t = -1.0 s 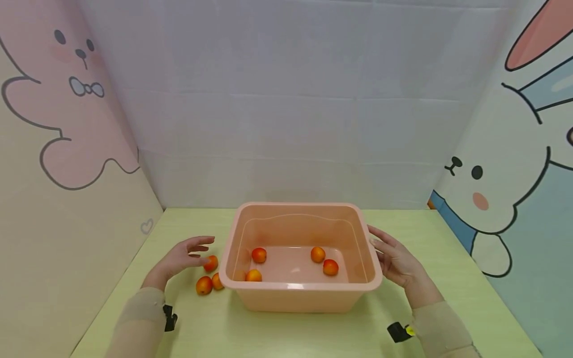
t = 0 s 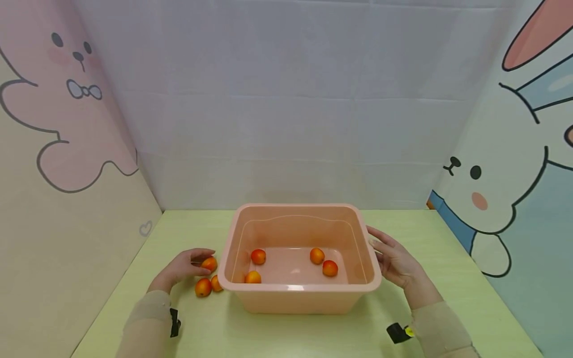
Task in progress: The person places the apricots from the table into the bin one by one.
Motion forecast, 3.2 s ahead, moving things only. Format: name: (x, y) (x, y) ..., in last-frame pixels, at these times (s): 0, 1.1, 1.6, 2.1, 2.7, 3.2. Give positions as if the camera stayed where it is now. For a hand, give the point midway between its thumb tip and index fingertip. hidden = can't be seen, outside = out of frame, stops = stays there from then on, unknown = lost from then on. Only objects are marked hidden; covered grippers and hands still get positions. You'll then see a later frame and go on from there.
orange-red apricot: (209, 265) (203, 263) (195, 254) (200, 245) (211, 223) (230, 197)
left hand: (212, 263) (204, 263) (197, 253) (201, 244) (213, 223) (233, 199)

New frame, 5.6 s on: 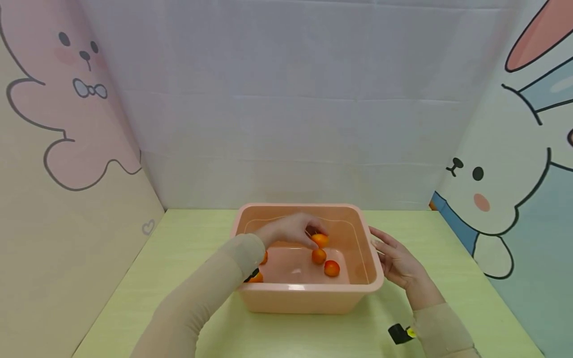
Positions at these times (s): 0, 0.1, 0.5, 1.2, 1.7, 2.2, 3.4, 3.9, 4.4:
orange-red apricot: (320, 241) (319, 243) (318, 249) (313, 268) stops
left hand: (321, 244) (320, 246) (319, 250) (320, 238) (315, 215) (296, 202) (209, 212) (207, 238) (206, 266)

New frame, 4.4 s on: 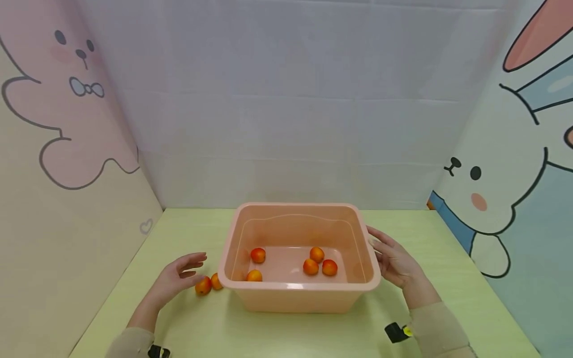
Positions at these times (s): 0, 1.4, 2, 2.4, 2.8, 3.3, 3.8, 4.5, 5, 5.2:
orange-red apricot: (203, 285) (204, 285) (197, 275) (191, 244) (198, 218) (230, 196) (265, 185) (301, 198) (312, 211) (312, 217)
left hand: (203, 266) (207, 284) (199, 274) (192, 243) (199, 217) (232, 196) (266, 185) (303, 198) (313, 212) (313, 218)

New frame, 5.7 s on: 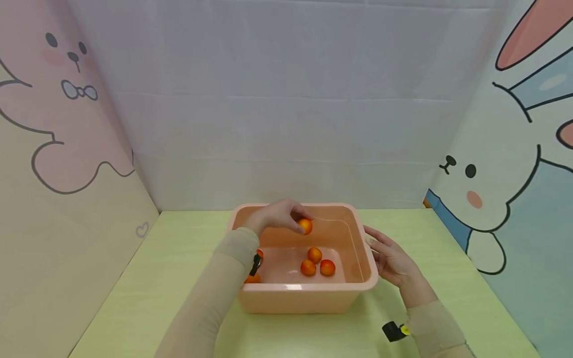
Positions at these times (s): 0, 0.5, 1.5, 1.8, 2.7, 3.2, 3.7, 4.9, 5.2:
orange-red apricot: (304, 226) (300, 231) (298, 262) stops
left hand: (307, 227) (302, 231) (304, 195) (292, 186) (232, 179) (214, 195) (204, 218) (218, 269) (218, 275)

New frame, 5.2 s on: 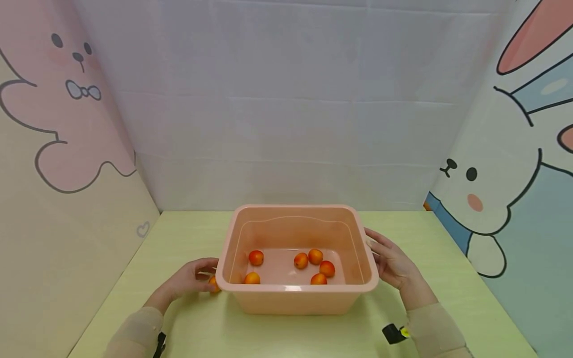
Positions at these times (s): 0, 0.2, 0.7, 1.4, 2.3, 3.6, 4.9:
orange-red apricot: (215, 284) (215, 283) (213, 281) (201, 238) (229, 188) (306, 206) (312, 240)
left hand: (219, 275) (217, 279) (215, 281) (201, 239) (229, 191) (307, 208) (310, 244)

